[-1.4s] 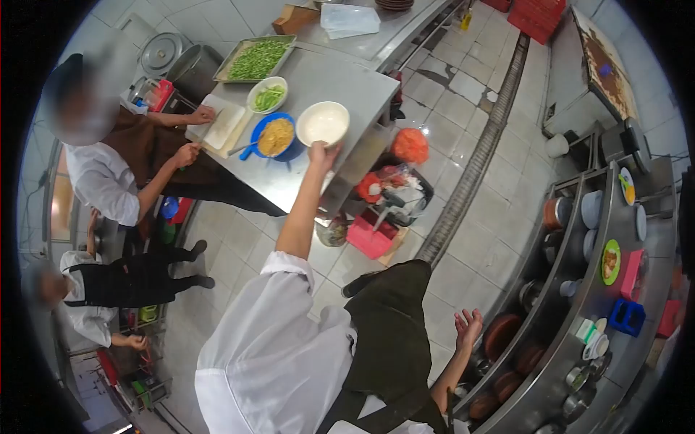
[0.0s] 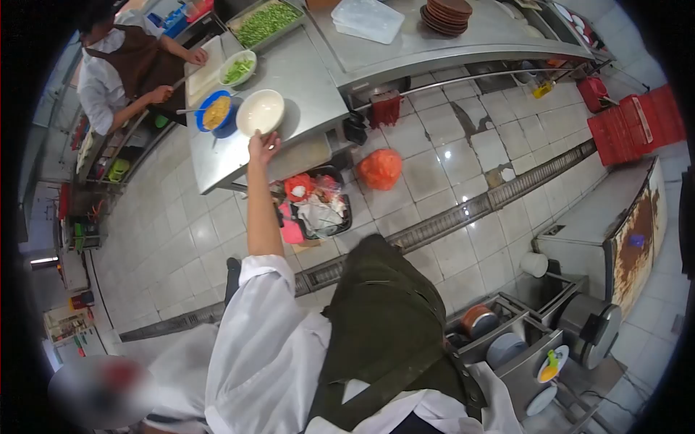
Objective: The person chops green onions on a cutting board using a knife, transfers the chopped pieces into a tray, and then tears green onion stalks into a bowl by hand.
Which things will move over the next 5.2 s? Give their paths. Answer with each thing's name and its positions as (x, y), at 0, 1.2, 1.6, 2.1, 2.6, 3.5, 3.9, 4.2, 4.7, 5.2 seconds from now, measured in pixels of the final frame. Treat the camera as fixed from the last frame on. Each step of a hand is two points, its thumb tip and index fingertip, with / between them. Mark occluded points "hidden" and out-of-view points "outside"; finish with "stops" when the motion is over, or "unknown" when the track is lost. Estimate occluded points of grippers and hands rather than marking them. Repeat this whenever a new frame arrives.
large cream bowl: (261, 113) (292, 86) stops
white bowl of green onion stalks: (237, 69) (237, 69) (238, 70) (272, 61) (282, 57) stops
green onion piece: hidden hidden hidden hidden hidden hidden hidden (271, 47) (275, 62) (274, 62)
left hand: (257, 125)/(263, 125) (282, 113)/(279, 113) (281, 113)/(276, 113) (288, 118)/(281, 115) (291, 116)/(285, 113) (293, 110)/(280, 115) (273, 127)/(269, 126) (254, 69)/(251, 70) (272, 64)/(274, 65) (273, 64)/(278, 66)
right hand: (438, 296)/(436, 295) (262, 51)/(264, 50) (247, 64)/(249, 70) (287, 56)/(288, 62) (300, 48)/(303, 46) (272, 63)/(269, 61) (272, 49)/(272, 50) (269, 45)/(267, 47) (279, 53)/(275, 57) (276, 58)/(274, 60)

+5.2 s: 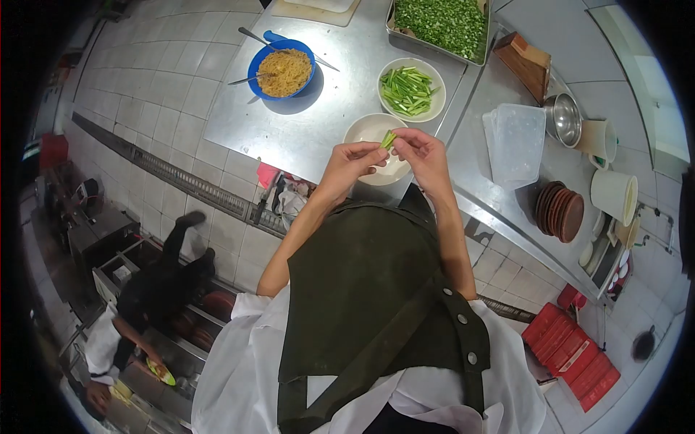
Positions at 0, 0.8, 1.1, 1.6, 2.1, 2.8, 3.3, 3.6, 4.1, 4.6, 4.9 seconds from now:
green onion piece: (388, 140) (379, 136) (376, 135) (381, 142) (375, 144) (374, 143) (365, 136) (372, 139) (374, 146) stops
thin green onion strip: hidden (397, 141) (404, 147) hidden hidden hidden (381, 140) (398, 142) (380, 110) (361, 81) (350, 65)
left hand: (383, 149)/(386, 145) (373, 142)/(384, 143) (371, 145)/(381, 142) (379, 153)/(382, 147) (372, 151)/(376, 147) (369, 148)/(373, 144) (364, 146)/(363, 137) (367, 148)/(369, 141) (367, 151)/(368, 142) (363, 151)/(367, 148) (337, 141)/(345, 131)
right hand: (395, 140)/(392, 131) (395, 144)/(394, 130) (412, 138)/(405, 131) (385, 143)/(383, 140) (384, 142)/(378, 142) (382, 141)/(375, 140) (382, 138)/(381, 134) (376, 138)/(376, 132) (405, 131)/(395, 131) (402, 101)/(394, 99) (409, 72)/(413, 64)

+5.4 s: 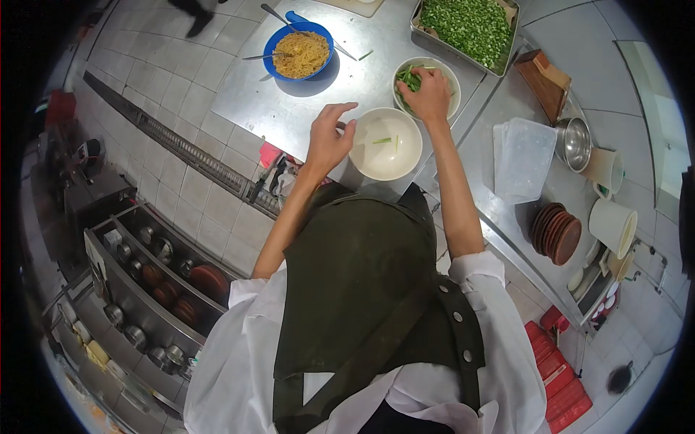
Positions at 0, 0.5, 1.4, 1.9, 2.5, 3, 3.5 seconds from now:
green onion piece: hidden (433, 93) (394, 115) (393, 151) (393, 151) (393, 151) hidden
green onion piece: hidden hidden hidden (424, 92) (416, 102) (410, 102) (406, 123)
left hand: (355, 118)/(357, 102) (364, 118)/(364, 102) (394, 101)/(396, 99) (384, 135)/(388, 120) (413, 101)/(413, 90) (399, 100)/(403, 97) (396, 129)/(404, 131)
right hand: (406, 80)/(413, 72) (423, 84)/(427, 78) (437, 103)/(444, 94) (416, 87)/(422, 78) (422, 107)/(421, 98) (415, 100)/(413, 96) (412, 124)/(405, 118)

